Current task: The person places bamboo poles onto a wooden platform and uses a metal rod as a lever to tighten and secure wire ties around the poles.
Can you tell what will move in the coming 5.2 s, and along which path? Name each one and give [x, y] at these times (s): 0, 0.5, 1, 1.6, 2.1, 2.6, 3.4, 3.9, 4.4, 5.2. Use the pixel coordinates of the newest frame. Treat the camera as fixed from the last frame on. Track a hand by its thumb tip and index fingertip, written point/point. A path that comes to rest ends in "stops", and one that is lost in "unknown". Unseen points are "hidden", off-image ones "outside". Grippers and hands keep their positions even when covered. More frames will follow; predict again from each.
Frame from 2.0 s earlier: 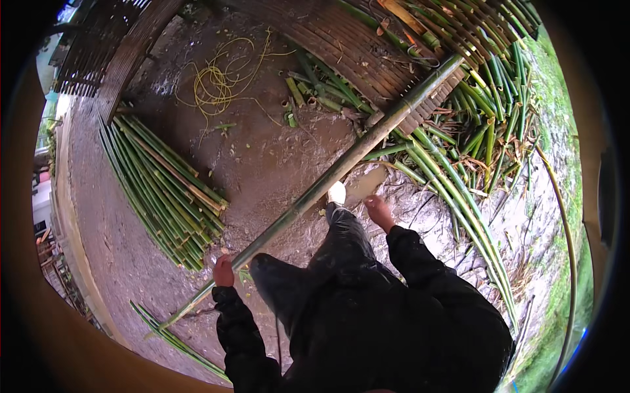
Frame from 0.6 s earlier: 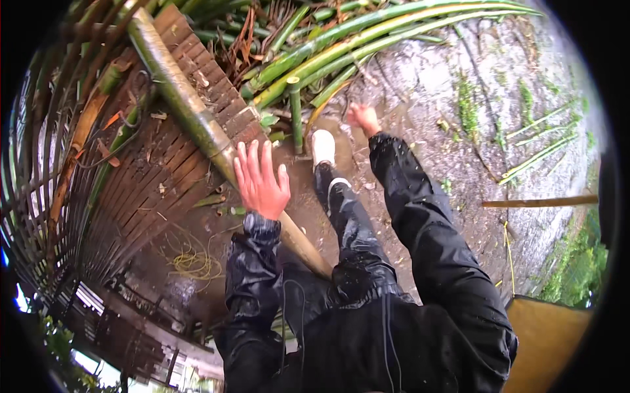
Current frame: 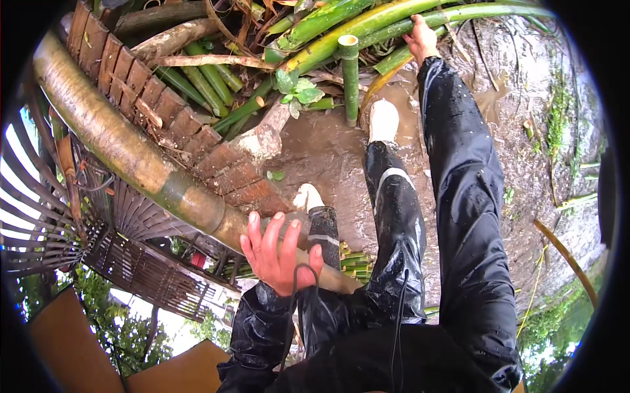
long green bamboo pole: [433, 19] [525, 40] [425, 144] [153, 113] [137, 226] [160, 192] [121, 233] [114, 240] [107, 222] [108, 221]
left hand: [315, 242]/[293, 218] [312, 233]/[303, 225] outside [110, 203]/[98, 201] [115, 277]/[98, 271] [125, 250]/[118, 249] [129, 223]/[116, 218] [124, 221]/[114, 215] [121, 210]/[103, 199] [133, 201]/[111, 194]
right hand: [414, 11]/[413, 13] [530, 34]/[520, 28] [410, 202]/[374, 182] unknown

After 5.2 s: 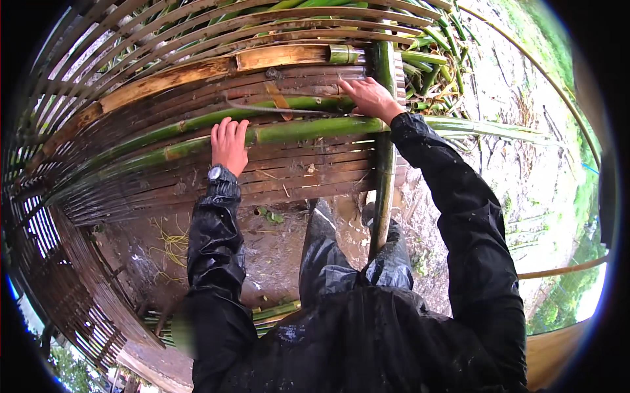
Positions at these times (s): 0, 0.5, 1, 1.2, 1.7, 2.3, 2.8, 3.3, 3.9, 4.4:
long green bamboo pole: [305, 129] [317, 126] [366, 115] [361, 97] [314, 105] [297, 119] [330, 117] [361, 116] [363, 112] [403, 139]
metal bow saw with orange-tipped blade: [290, 103] [307, 93] [466, 129] [458, 133] [446, 131] [432, 129] [426, 146] [405, 147] [404, 143] [455, 173]
left hand: [242, 146]/[246, 120] [236, 147]/[237, 125] [331, 142]/[330, 105] [339, 105]/[332, 87] [350, 112]/[346, 92] [348, 128]/[346, 107] unknown
right hand: [353, 107]/[337, 77] [362, 79]/[365, 78] [439, 216]/[454, 195] [439, 204]/[440, 198] [430, 195]/[424, 193] [445, 192]/[438, 192] [419, 200]/[424, 189] [405, 203]/[406, 190] [396, 198]/[400, 185] [443, 221]/[440, 214]

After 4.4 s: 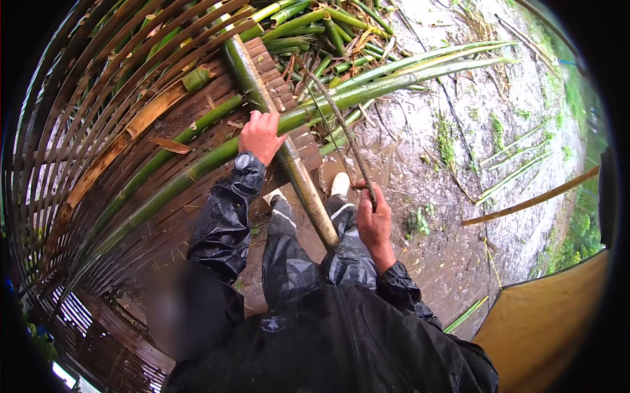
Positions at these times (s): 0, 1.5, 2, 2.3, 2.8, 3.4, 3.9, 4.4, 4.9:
long green bamboo pole: [290, 120] [333, 133] [328, 134] [323, 134] [330, 133] [324, 137] [324, 136] [323, 138] [324, 131]
metal bow saw with orange-tipped blade: [341, 133] [373, 99] [361, 98] [365, 122] [364, 99] [372, 124] [361, 108] [376, 140] [359, 109]
left hand: [285, 133]/[276, 117] [332, 137]/[323, 125] [325, 140]/[317, 129] [318, 139]/[311, 131] [326, 137]/[319, 126] [321, 143]/[311, 132] [320, 143]/[314, 129] [315, 142]/[312, 129] [322, 144]/[308, 138]
right hand: [363, 191]/[359, 183] [383, 126]/[380, 122] [374, 127]/[369, 122] [382, 155]/[378, 152] [375, 123]/[371, 123] [386, 154]/[381, 149] [374, 136]/[369, 134] [398, 180]/[392, 175] [370, 146]/[368, 140]

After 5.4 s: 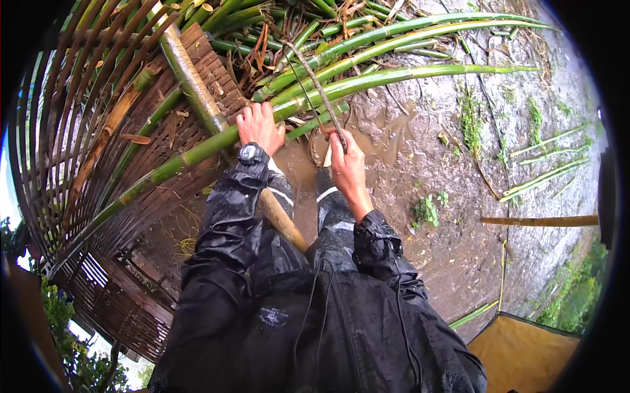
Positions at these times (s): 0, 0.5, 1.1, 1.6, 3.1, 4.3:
long green bamboo pole: [282, 112] [283, 118] [281, 121] [275, 124] [276, 119] [198, 165]
metal bow saw with orange-tipped blade: [313, 90] [318, 103] [323, 115] [333, 137] [311, 100] [317, 85]
right hand: [332, 135]/[328, 133] [339, 145]/[336, 141] [349, 166]/[347, 157] [356, 184]/[352, 174] [335, 147]/[334, 141] [368, 168]/[363, 151]

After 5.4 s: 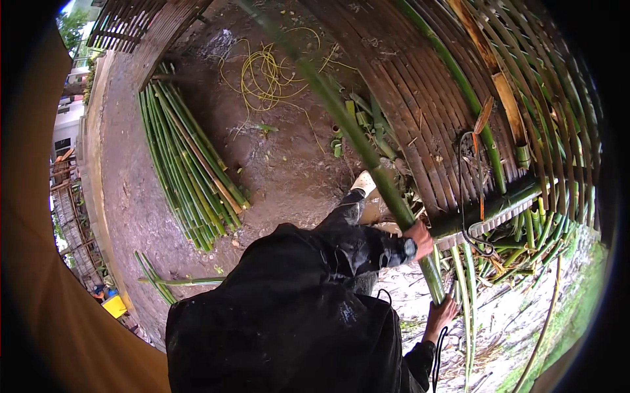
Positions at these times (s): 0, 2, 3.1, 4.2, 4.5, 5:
cut length of green bamboo: [461, 290] [461, 290] [441, 316] [402, 195] [379, 131] [405, 123]
left hand: [417, 247]/[415, 242] [347, 211]/[349, 208] [395, 288]/[407, 281] outside [338, 7]/outside [429, 147]/[435, 149]
right hand: [436, 299]/[447, 292] [404, 278]/[399, 278] [429, 288]/[443, 284] [443, 280]/[451, 277] [441, 281]/[450, 277] [452, 228]/[470, 215]

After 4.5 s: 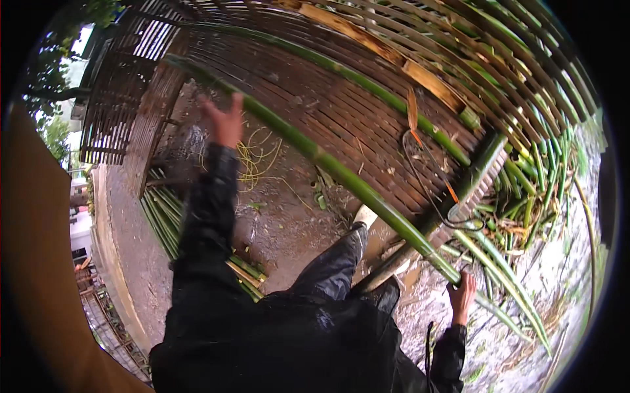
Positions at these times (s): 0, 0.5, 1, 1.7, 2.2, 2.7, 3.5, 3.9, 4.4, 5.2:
metal bow saw with orange-tipped blade: [433, 182] [433, 182] [433, 182] [433, 182] [433, 182] [417, 201] [438, 235] [448, 234] [470, 209] [456, 197]
cut length of green bamboo: [335, 169] [342, 153] [337, 137] [377, 111] [427, 141] [392, 112] [386, 124] [391, 123] [415, 148] [426, 138]
left hand: [227, 101]/[194, 96] [362, 164]/[367, 163] [271, 100]/[280, 90] [347, 99]/[363, 91] [348, 99]/[360, 90] [351, 93]/[365, 87] [353, 108]/[374, 105] [348, 96]/[366, 94] [443, 173]/[445, 154] [449, 164]/[449, 147]
right hand: [448, 271]/[454, 263] [420, 221]/[430, 200] [475, 254]/[484, 239] [403, 137]/[408, 125] [449, 231]/[457, 216] [424, 258]/[432, 260] [430, 303]/[428, 310] [434, 306]/[430, 308] [434, 266]/[429, 263] [426, 241]/[426, 241]

